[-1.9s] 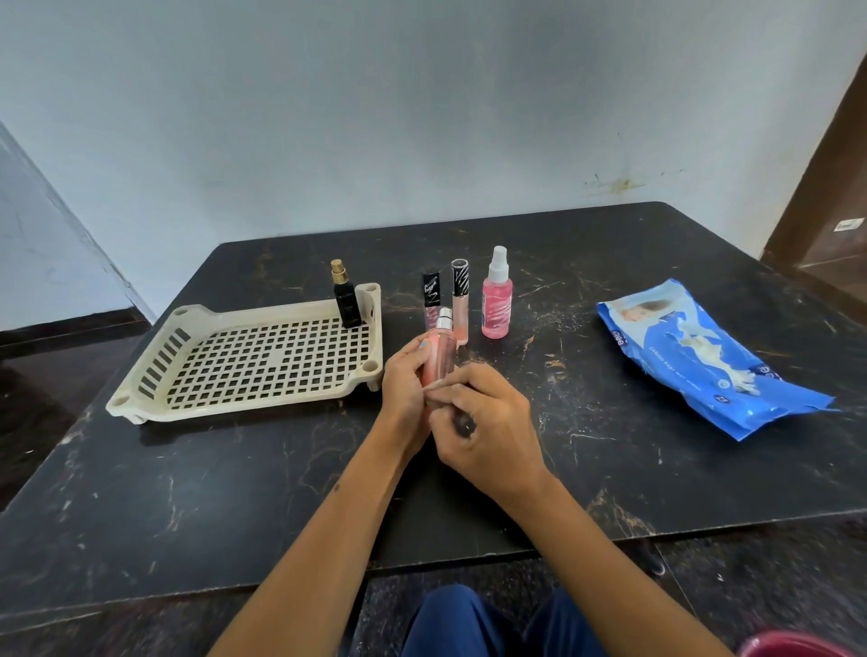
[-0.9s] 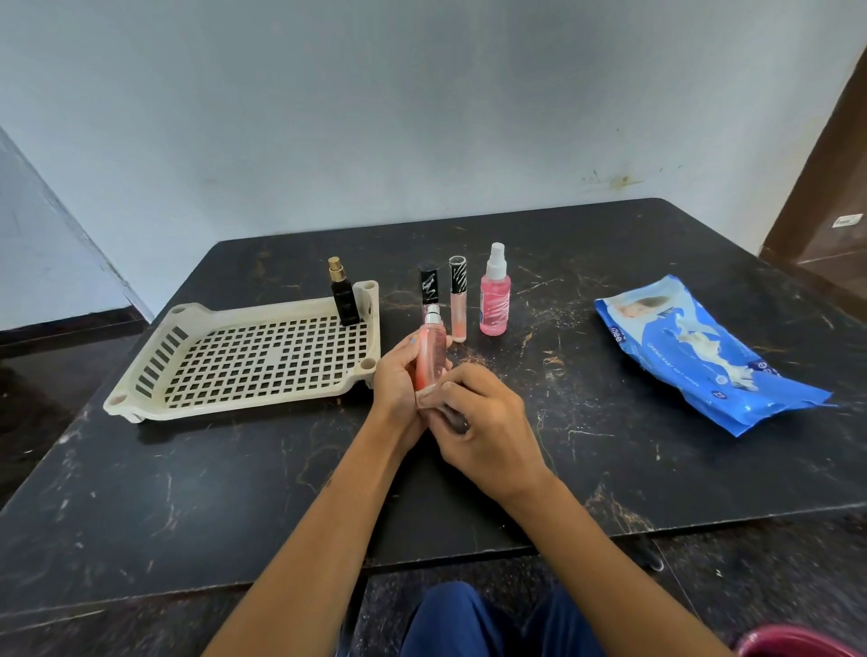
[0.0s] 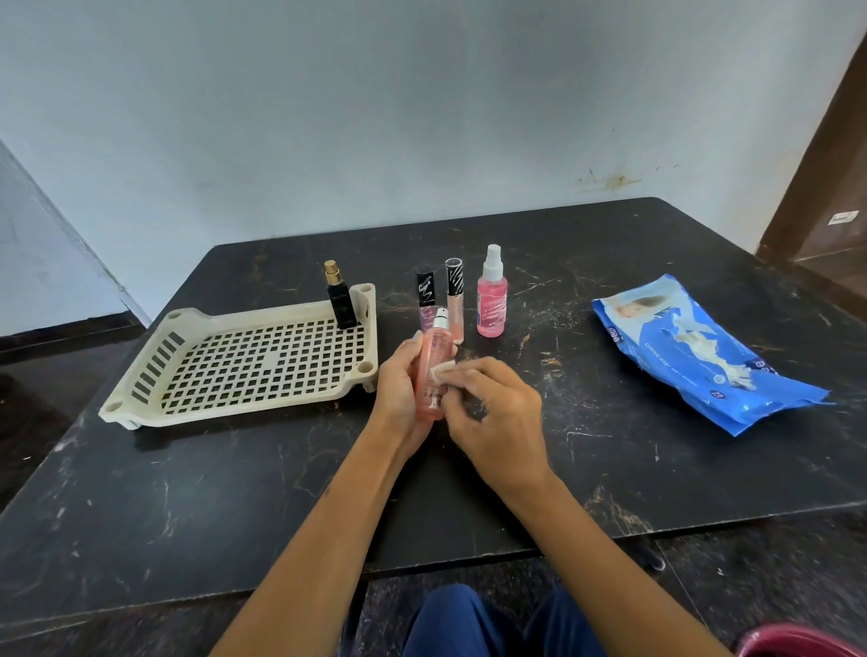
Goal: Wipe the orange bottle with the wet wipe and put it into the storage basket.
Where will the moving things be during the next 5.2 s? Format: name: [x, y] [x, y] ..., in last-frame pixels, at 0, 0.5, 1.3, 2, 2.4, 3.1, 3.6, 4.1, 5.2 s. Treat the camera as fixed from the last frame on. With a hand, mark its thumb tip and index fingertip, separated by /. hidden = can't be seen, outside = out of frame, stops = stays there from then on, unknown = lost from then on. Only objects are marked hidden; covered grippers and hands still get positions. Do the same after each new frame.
orange spray bottle: [433, 368] [434, 365] [428, 364] [446, 379] [440, 371] [448, 377] [457, 391] [440, 365] [446, 374]
white wet wipe: [439, 373] [432, 383] [425, 405] [449, 350] [445, 365] [465, 348] [492, 332] [432, 377] [453, 355]
left hand: [427, 336]/[447, 339] [429, 341]/[440, 341] [419, 338]/[437, 344] [439, 336]/[470, 345] [434, 341]/[454, 340] [452, 342]/[469, 343] [469, 357]/[484, 361] [430, 336]/[455, 342] [446, 339]/[459, 346]
right hand: [453, 379]/[441, 368] [445, 387]/[432, 378] [437, 407]/[426, 405] [470, 365]/[455, 344] [455, 375]/[446, 361] [478, 359]/[474, 338] [508, 349]/[505, 320] [452, 383]/[435, 372] [466, 366]/[456, 349]

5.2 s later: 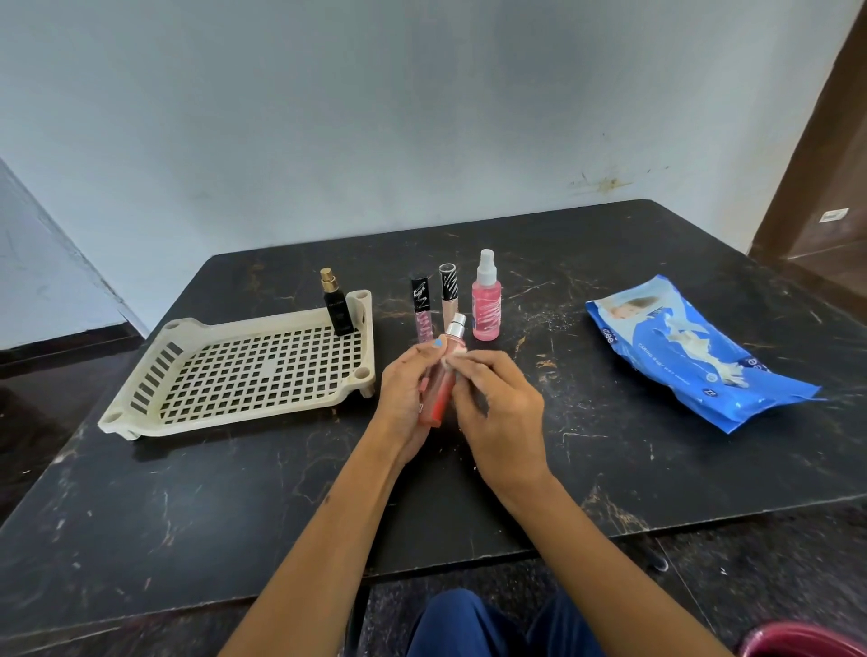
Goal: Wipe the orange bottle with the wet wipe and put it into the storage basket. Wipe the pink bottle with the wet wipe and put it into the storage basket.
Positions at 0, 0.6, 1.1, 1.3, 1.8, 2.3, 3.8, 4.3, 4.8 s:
orange spray bottle: [442, 378] [430, 371] [435, 372] [445, 382] [440, 382] [425, 371] [329, 321] [300, 305] [300, 308]
white wet wipe: [448, 359] [433, 377] [440, 368] [464, 348] [448, 352] [418, 409] [455, 385] [452, 386] [457, 379]
left hand: [442, 343]/[454, 350] [428, 335]/[451, 349] [429, 332]/[456, 347] [444, 342]/[468, 355] [436, 342]/[463, 350] [416, 340]/[451, 358] [332, 306]/[320, 280] [310, 293]/[293, 271] [317, 296]/[264, 262]
right hand: [461, 370]/[451, 353] [445, 386]/[435, 372] [451, 377]/[439, 365] [478, 363]/[469, 341] [467, 368]/[452, 344] [430, 418]/[414, 407] [463, 387]/[460, 382] [459, 393]/[452, 382] [464, 383]/[450, 350]

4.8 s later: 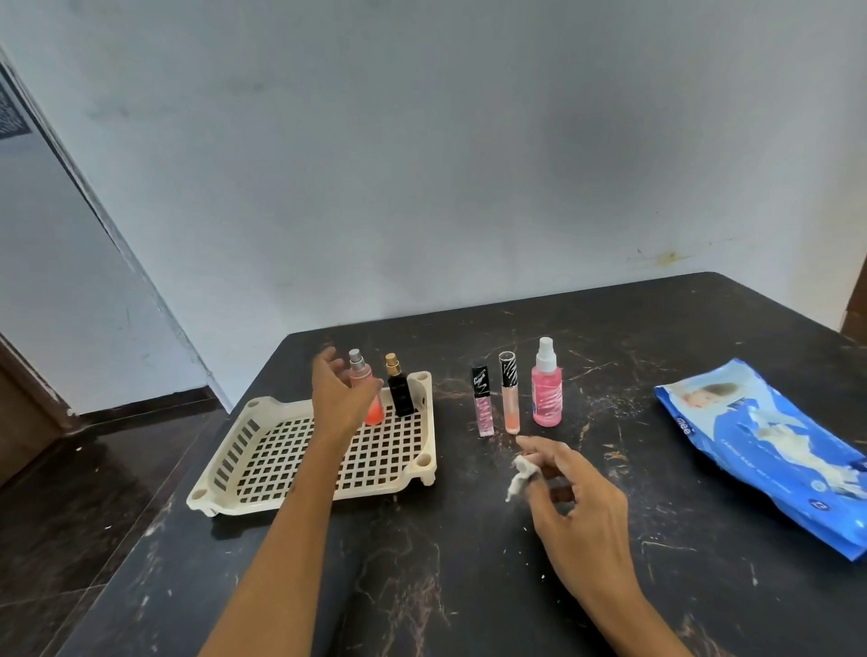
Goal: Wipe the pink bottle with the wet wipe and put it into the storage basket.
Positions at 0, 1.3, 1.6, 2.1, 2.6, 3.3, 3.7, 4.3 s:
pink spray bottle: [547, 387] [546, 419] [518, 423] [497, 467] stops
white wet wipe: [520, 474] [531, 476] [515, 492] [535, 450] [502, 441] stops
left hand: [381, 380]/[336, 348] [532, 366]/[531, 363] [516, 379]/[526, 371] [483, 423]/[519, 433] [480, 427]/[511, 422] [495, 432]/[514, 428] stops
right hand: [527, 477]/[513, 445] [547, 463]/[530, 467] [528, 476]/[512, 487] [542, 443]/[543, 428] [516, 452]/[505, 433] [513, 457]/[508, 434] [509, 459]/[504, 438] [509, 462]/[502, 442]

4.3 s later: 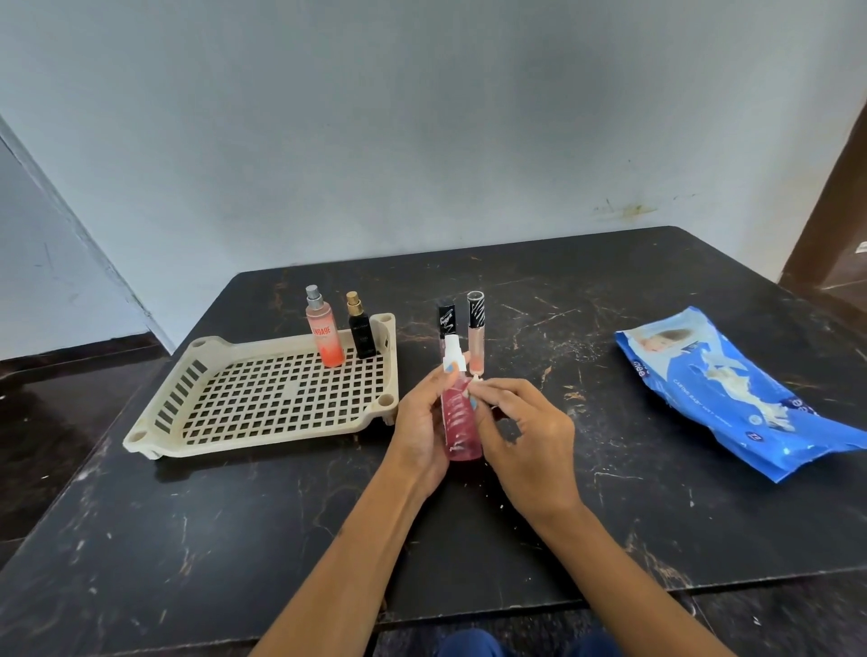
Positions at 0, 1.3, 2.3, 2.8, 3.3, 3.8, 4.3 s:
white wet wipe: [473, 385] [476, 383] [480, 382] [476, 382] [469, 403] [474, 401] [460, 425]
left hand: [464, 372]/[478, 372] [460, 367]/[481, 372] [458, 374]/[477, 369] [454, 374]/[474, 367] [446, 372]/[469, 366] stops
right hand: [475, 401]/[469, 381] [482, 399]/[478, 379] [487, 403]/[472, 381] [487, 400]/[474, 384] [479, 414]/[466, 404] [485, 418]/[471, 404] [471, 433]/[458, 434]

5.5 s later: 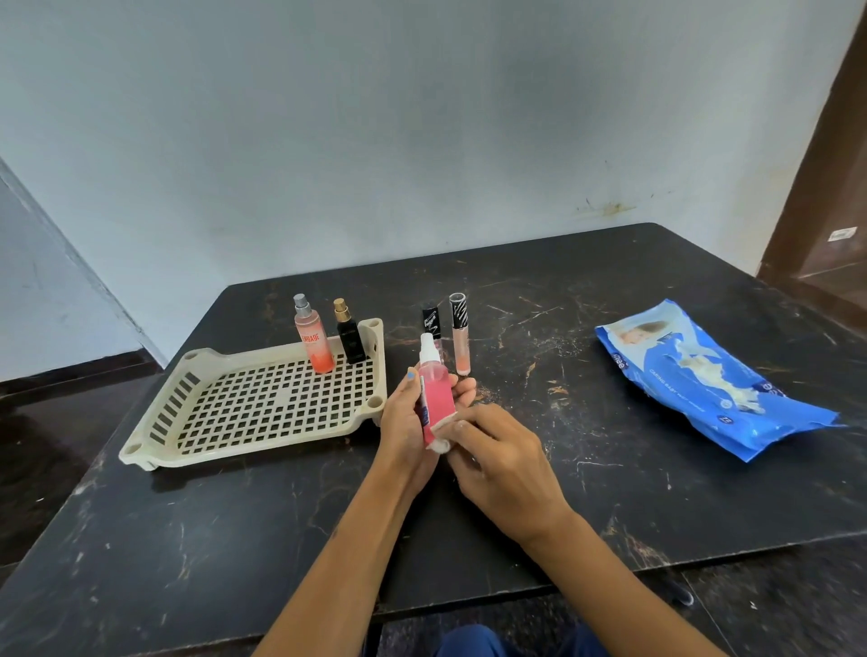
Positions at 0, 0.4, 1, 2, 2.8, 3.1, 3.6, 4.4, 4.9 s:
pink spray bottle: [435, 396] [449, 404] [444, 405] [438, 401] [443, 400] [437, 400] [465, 413] [360, 366] [266, 345]
white wet wipe: [442, 436] [461, 396] [448, 461] [460, 430] [440, 419] [447, 422] [495, 377] [436, 441] [439, 434]
left hand: [415, 369]/[454, 377] [433, 373]/[469, 377] [451, 371]/[465, 382] [423, 361]/[456, 376] [429, 371]/[460, 380] [419, 371]/[454, 374] [475, 381]/[491, 383] [362, 341]/[361, 324] [279, 332]/[265, 318]
right hand: [453, 433]/[441, 431] [475, 401]/[459, 374] [458, 456]/[446, 455] [480, 419]/[465, 429] [454, 436]/[437, 422] [459, 439]/[445, 427] [501, 388]/[494, 368] [444, 458]/[433, 448] [447, 451]/[436, 443]

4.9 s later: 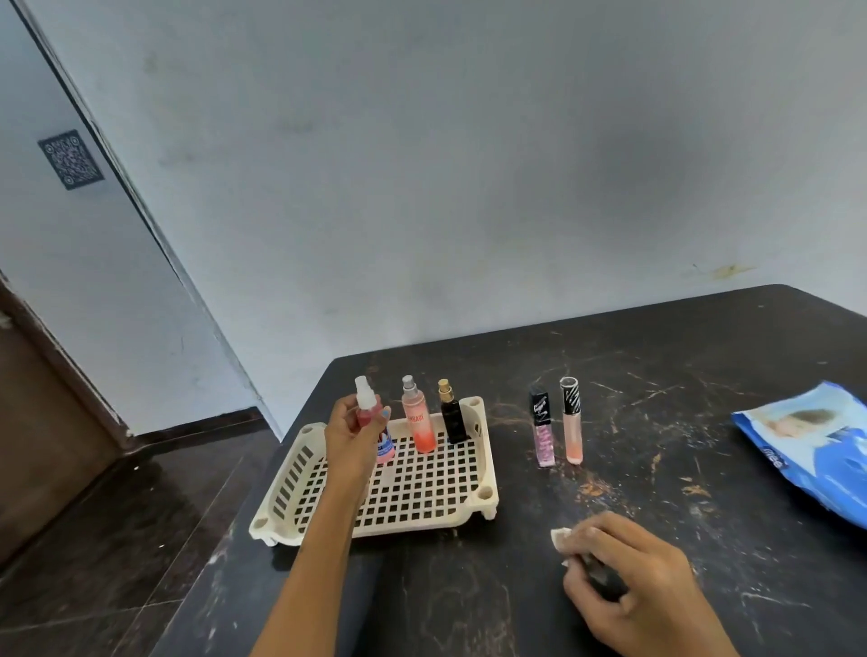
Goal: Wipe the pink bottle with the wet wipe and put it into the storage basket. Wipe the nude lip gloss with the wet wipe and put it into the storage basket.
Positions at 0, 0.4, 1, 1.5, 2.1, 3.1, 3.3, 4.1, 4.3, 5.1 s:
nude lip gloss: [572, 420] [572, 420] [572, 420] [610, 464] [601, 479] [561, 485] [563, 487] [566, 492] [567, 492] [572, 496]
white wet wipe: [561, 539] [562, 537] [570, 531] [632, 465] hidden [573, 447] [584, 437] [577, 443] [580, 445] [587, 438]
left hand: [387, 412]/[375, 398] [386, 407]/[374, 397] [581, 366]/[584, 346] [604, 385]/[619, 370] [603, 459]/[619, 467] [560, 462]/[583, 445] [566, 465]/[579, 443] [560, 468]/[588, 441] [565, 473]/[585, 440] [577, 475]/[595, 442]
right hand: [571, 560]/[559, 551] [570, 561]/[560, 551] [576, 551]/[566, 538] [589, 502]/[610, 467] [581, 512]/[589, 502] [585, 464]/[576, 442] [594, 461]/[585, 436] [590, 466]/[575, 442] [594, 465]/[577, 445] [601, 463]/[588, 435]

